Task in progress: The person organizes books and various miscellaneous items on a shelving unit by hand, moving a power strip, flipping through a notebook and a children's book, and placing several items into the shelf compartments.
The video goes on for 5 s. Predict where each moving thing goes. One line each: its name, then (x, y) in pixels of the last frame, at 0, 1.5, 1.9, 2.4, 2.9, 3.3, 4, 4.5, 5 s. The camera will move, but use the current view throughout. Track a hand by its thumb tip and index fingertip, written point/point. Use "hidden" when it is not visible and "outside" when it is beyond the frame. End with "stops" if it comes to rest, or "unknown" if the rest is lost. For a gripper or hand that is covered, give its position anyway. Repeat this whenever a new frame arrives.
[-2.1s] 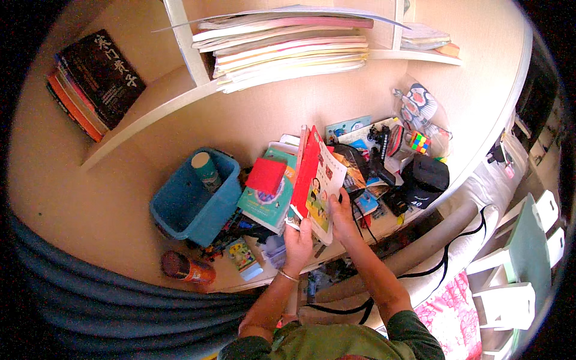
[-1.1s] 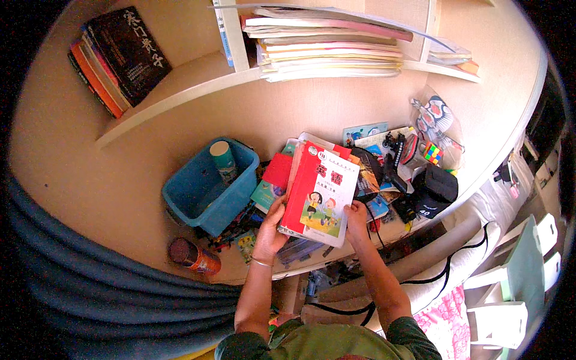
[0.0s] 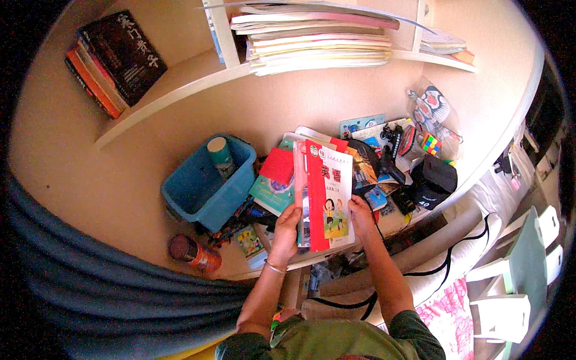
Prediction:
stack of textbooks with red-white and pink covers: (325, 195) (338, 202) (360, 214) (367, 225) (363, 235) (357, 239) (335, 250) (340, 260) (344, 269)
left hand: (299, 209)/(305, 203) (329, 239)/(321, 226) (342, 257)/(340, 241) (359, 277)/(356, 255) (305, 254)/(323, 247) (293, 250)/(321, 239) (325, 248)/(340, 253) (340, 264)/(350, 263) (340, 272)/(348, 263)
right hand: (349, 200)/(345, 197) (348, 207)/(348, 200) (350, 228)/(353, 218) (375, 243)/(372, 233) (389, 245)/(382, 228) (396, 248)/(389, 233) (322, 307)/(343, 267) (324, 331)/(339, 283) (335, 322)/(351, 281)

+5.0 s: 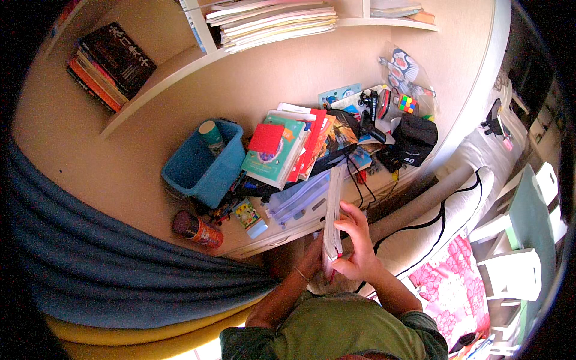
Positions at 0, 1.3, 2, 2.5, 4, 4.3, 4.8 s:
stack of textbooks with red-white and pink covers: (334, 220) (357, 242) (348, 225) (342, 225) (340, 209) (330, 202) (318, 184)
left hand: (334, 229)/(341, 221) (311, 239)/(319, 238) (308, 233)/(320, 232) (309, 237)/(320, 233) (349, 271)/(325, 241) (345, 255)/(321, 231) (337, 243)/(313, 224)
right hand: (329, 266)/(337, 221) (359, 268)/(357, 256) (352, 262)/(358, 241) (334, 268)/(340, 246) (344, 244)/(340, 235) (329, 244)/(330, 231) (321, 242)/(319, 225)

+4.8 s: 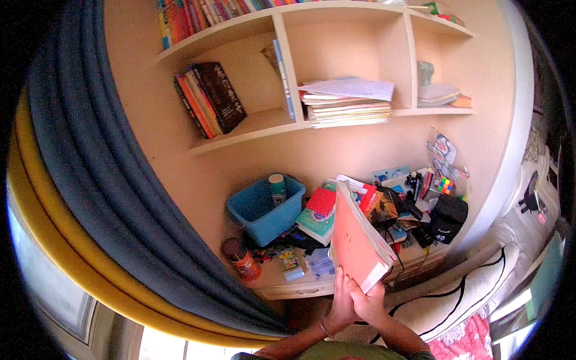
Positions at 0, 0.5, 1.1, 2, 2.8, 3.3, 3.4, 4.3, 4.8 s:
stack of textbooks with red-white and pink covers: (358, 238) (311, 171) (263, 68) (263, 59) (258, 69) (239, 84) (234, 83) (222, 91) (224, 94)
left hand: (362, 291)/(346, 271) (330, 245)/(302, 219) (293, 137)/(262, 111) (283, 95)/(273, 86) (267, 97)/(259, 87) (235, 106)/(224, 93) (233, 107)/(222, 93) (225, 107)/(203, 99) (223, 108)/(205, 103)
right hand: (350, 281)/(351, 269) (300, 230)/(300, 213) (255, 111)/(257, 98) (262, 85)/(272, 86) (265, 99)/(272, 98) (263, 108)/(270, 113) (264, 110)/(270, 115) (264, 115)/(269, 120) (278, 137)/(276, 131)

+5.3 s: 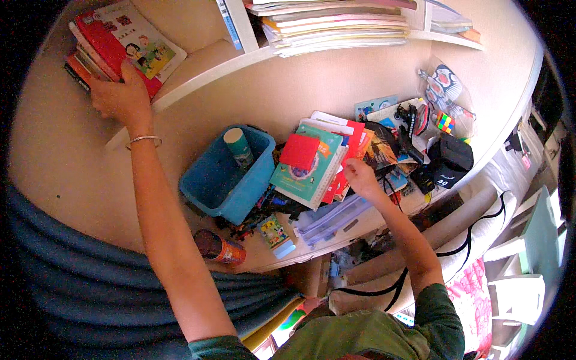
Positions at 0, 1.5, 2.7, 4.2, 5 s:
small flat red box: (300, 152) (320, 161) (345, 221) (337, 243) (326, 263)
left hand: (128, 59)/(98, 75) (300, 164)/(325, 160) (331, 217)/(347, 217) (319, 235)/(334, 226) (311, 250)/(314, 250)
right hand: (346, 170)/(345, 164) (340, 173)/(339, 165) (342, 255)/(350, 234) (351, 262)/(353, 253) (341, 273)/(342, 270)

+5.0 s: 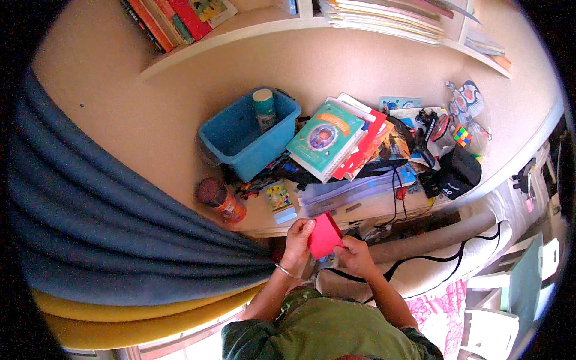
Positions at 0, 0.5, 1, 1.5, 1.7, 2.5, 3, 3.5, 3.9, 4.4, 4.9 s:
small flat red box: (324, 236) (321, 230) (340, 231) (334, 229) (351, 234) (342, 232) (304, 202) (285, 196) (302, 178) (295, 175) (295, 175)
left hand: (311, 221)/(314, 223) (304, 219)/(304, 222) (303, 217)/(304, 221) (301, 220)/(305, 224) (313, 226)/(314, 226) (315, 227)/(315, 227) (283, 212)/(284, 212) (274, 213)/(263, 209) (283, 203)/(272, 191) (313, 161)/(311, 168) (310, 158)/(293, 149)
right hand: (335, 249)/(337, 248) (331, 241)/(334, 232) (328, 238)/(327, 235) (333, 239)/(330, 243) (341, 240)/(338, 243) (339, 232)/(337, 232) (326, 231)/(323, 232) (338, 196)/(337, 190) (336, 175)/(337, 168) (338, 177)/(338, 170) (323, 172)/(326, 152)

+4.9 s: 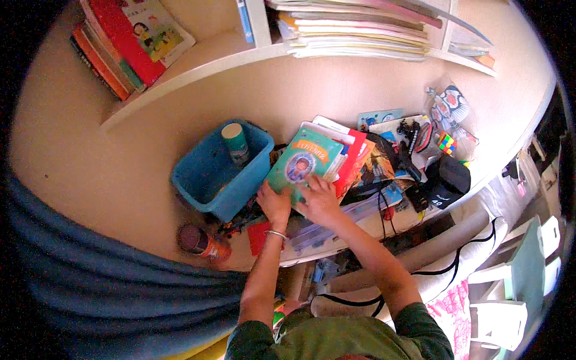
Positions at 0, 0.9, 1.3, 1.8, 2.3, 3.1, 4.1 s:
teal children's book: (303, 167) (305, 164) (307, 164) (308, 164) (308, 163) (279, 171) (152, 8)
left hand: (287, 189)/(267, 182) (287, 178)/(277, 171) (294, 166)/(278, 157) (290, 159)/(277, 147) (300, 168)/(287, 154) (279, 227)/(256, 213) (154, 36)/(138, 33)
right hand: (301, 205)/(301, 183) (308, 204)/(312, 189) (306, 207)/(311, 189) (308, 208)/(317, 187) (308, 209)/(319, 186) (295, 224)/(303, 187) (179, 84)/(181, 54)

